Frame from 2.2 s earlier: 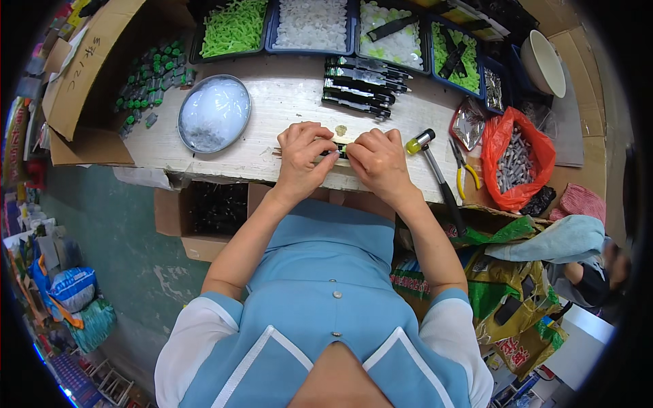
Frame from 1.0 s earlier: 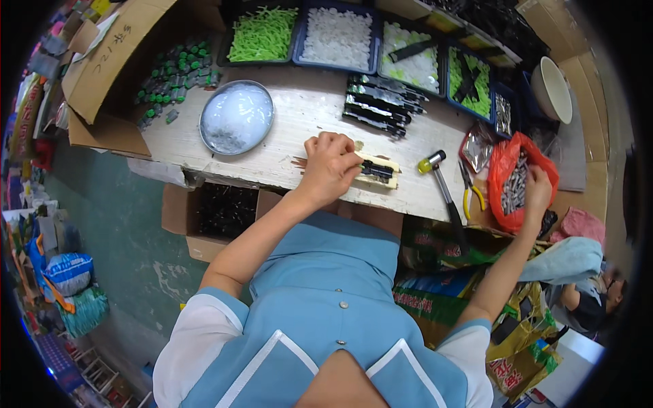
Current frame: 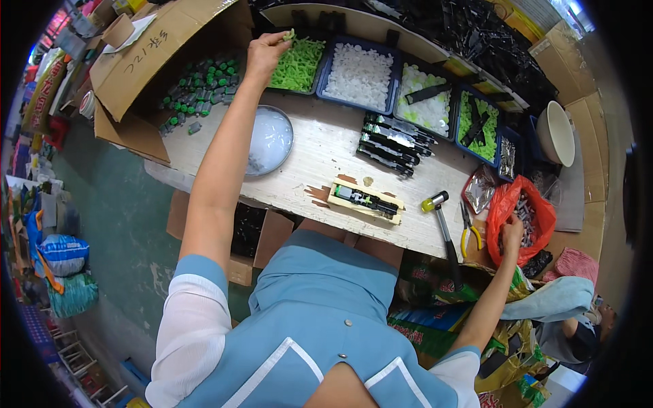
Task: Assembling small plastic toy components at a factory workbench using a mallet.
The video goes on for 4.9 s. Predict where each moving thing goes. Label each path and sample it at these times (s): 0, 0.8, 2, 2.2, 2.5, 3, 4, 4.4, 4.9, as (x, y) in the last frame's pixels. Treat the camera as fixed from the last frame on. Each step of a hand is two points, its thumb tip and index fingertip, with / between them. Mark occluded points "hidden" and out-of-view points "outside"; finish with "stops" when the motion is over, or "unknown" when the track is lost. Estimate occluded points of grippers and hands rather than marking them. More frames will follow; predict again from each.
small lime green plastic lever: (289, 36) (225, 132) (329, 177) (340, 184) (347, 191) (354, 194) (372, 200) stops
small grey plastic insert: hidden hidden (358, 193) (365, 195) (366, 197) (372, 201) (392, 207) (388, 206) (386, 205)
left hand: (291, 44)/(289, 34) (226, 136)/(228, 126) (317, 181)/(319, 173) (330, 188)/(333, 179) (338, 190)/(341, 184) (345, 197)/(349, 191) (363, 204)/(366, 191) (362, 204)/(366, 192) (362, 204)/(365, 203)
right hand: (505, 219)/(507, 213) (519, 215)/(523, 210) (366, 199)/(366, 187) (368, 202)/(370, 191) (372, 204)/(373, 194) (376, 206)/(375, 197) (399, 209)/(400, 210) (392, 209)/(394, 211) (390, 206)/(398, 208)

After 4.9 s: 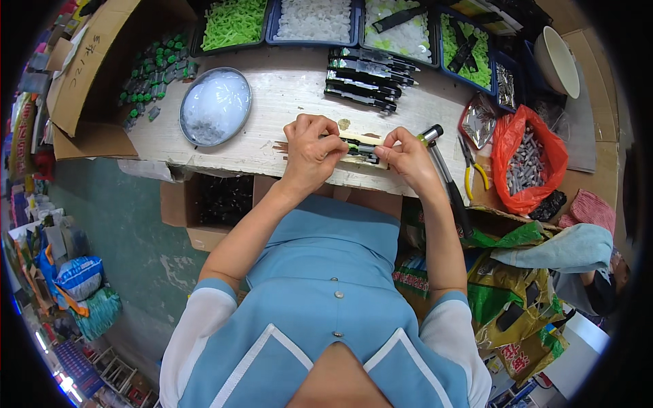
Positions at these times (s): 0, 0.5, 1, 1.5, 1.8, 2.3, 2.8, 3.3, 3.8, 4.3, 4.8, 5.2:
yellow-faced mallet with black grip: (446, 173) (446, 173) (446, 173) (446, 173) (446, 173) (446, 173) (417, 184) (413, 183) (412, 189) (380, 178) (393, 131) (363, 152)
black plastic toy cover: (462, 53) (462, 53) (473, 43) (350, 145) (342, 144) stops
left hand: (342, 152)/(344, 151) (338, 155)/(340, 153) (343, 153)/(343, 147) (313, 152)/(313, 124) (310, 150)/(315, 122) (309, 150)/(338, 137) (307, 151)/(348, 148) (313, 150)/(350, 147) (316, 149)/(350, 146) (314, 146)/(342, 111) (332, 171)/(347, 150) (342, 185)/(352, 163)
right hand: (376, 150)/(386, 151) (440, 91)/(439, 85) (469, 52)/(472, 41) (332, 149)/(333, 133) (321, 151)/(319, 134) (429, 156)/(444, 139) (406, 171)/(408, 158) (393, 171)/(400, 166) (390, 170)/(396, 164) (360, 161)/(370, 161) (366, 118)/(371, 120) (339, 138)/(349, 138)

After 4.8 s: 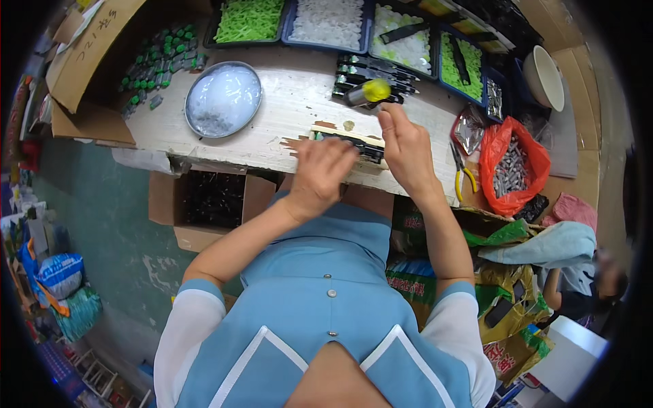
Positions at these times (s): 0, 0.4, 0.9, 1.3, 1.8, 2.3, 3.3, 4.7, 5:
yellow-faced mallet with black grip: (400, 133) (369, 151) (367, 166) (416, 161) (418, 173) stops
black toy body with fitted mechanism: (350, 148) (350, 148) (350, 148) (350, 148) (364, 128) (361, 116) stops
black plastic toy cover: (352, 144) (352, 144) (352, 144) (352, 144) (366, 123) (361, 114) stops
left hand: (337, 169)/(354, 149) (344, 182)/(355, 162) (337, 197)/(346, 187) (334, 177)/(345, 167) (339, 129)/(356, 122) (299, 105)/(301, 95) (181, 129)/(175, 124) (183, 123)/(176, 118) (186, 123)/(179, 117)
right hand: (376, 119)/(379, 122) (347, 137)/(355, 138) (344, 157)/(348, 148) (405, 143)/(408, 139) (433, 134)/(434, 127) outside outside outside outside

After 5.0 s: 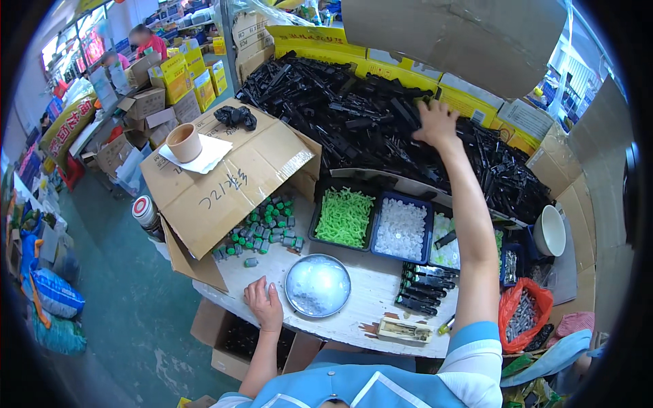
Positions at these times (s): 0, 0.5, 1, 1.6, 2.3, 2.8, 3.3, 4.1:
right hand: (415, 130)/(414, 104) (292, 117)/(282, 116) (368, 91)/(360, 84) (451, 117)/(458, 98) (250, 102)/(248, 100) (355, 77)/(350, 76) (376, 78)/(377, 62) (384, 89)/(384, 82)

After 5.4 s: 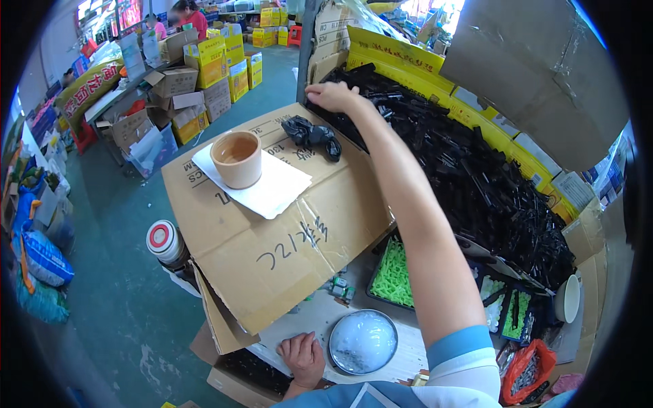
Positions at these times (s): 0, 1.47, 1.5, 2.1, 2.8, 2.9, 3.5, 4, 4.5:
black plastic toy shell: hidden (442, 376) (441, 379) (442, 386) stops
grey module with green cap: (292, 308) (292, 308) (292, 308) (286, 320) (434, 386) (435, 387) (428, 385) stops
left hand: (316, 343)/(314, 334) (292, 316)/(289, 306) (290, 311)/(286, 301) (284, 313)/(279, 304) (420, 385)/(428, 375) (420, 383)/(427, 375) (411, 378)/(422, 371) (413, 373)/(413, 371) (440, 286)/(436, 279)
right hand: (312, 98)/(310, 94) (452, 374)/(444, 362) (451, 382)/(443, 370) (413, 388)/(417, 372) (440, 381)/(438, 378) (441, 381)/(439, 378) (436, 384)/(434, 380) (441, 381)/(439, 378) (504, 357)/(504, 355)

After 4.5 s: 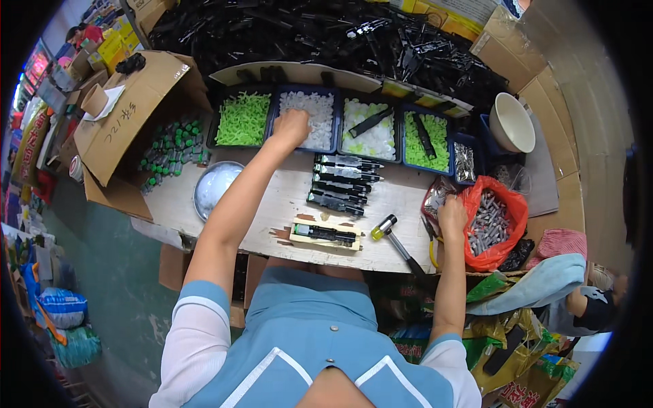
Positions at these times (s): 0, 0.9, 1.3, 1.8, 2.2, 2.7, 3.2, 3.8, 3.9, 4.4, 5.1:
small white plastic gear: hidden (311, 189) (316, 227) (321, 227) (311, 233) (309, 232) (316, 228) stops
thin metal axle pin: hidden (403, 200) (325, 224) (325, 226) (313, 228) (312, 231) (318, 228) hidden hidden hidden hidden
left hand: (306, 127)/(302, 123) (305, 183)/(308, 173) (307, 222)/(311, 214) (311, 229)/(315, 218) (310, 236)/(315, 221) (309, 236)/(314, 226) (306, 225)/(308, 215) (312, 229)/(312, 220) (313, 228)/(311, 220) (343, 157)/(343, 152) (352, 142)/(348, 144)
right hand: (448, 205)/(448, 203) (407, 200)/(405, 197) (329, 226)/(327, 221) (328, 226)/(328, 221) (321, 230)/(319, 225) (318, 235)/(318, 229) (323, 228)/(323, 226) (324, 228)/(321, 225) (328, 225)/(324, 221) (374, 220)/(375, 217) (372, 220)/(374, 217)

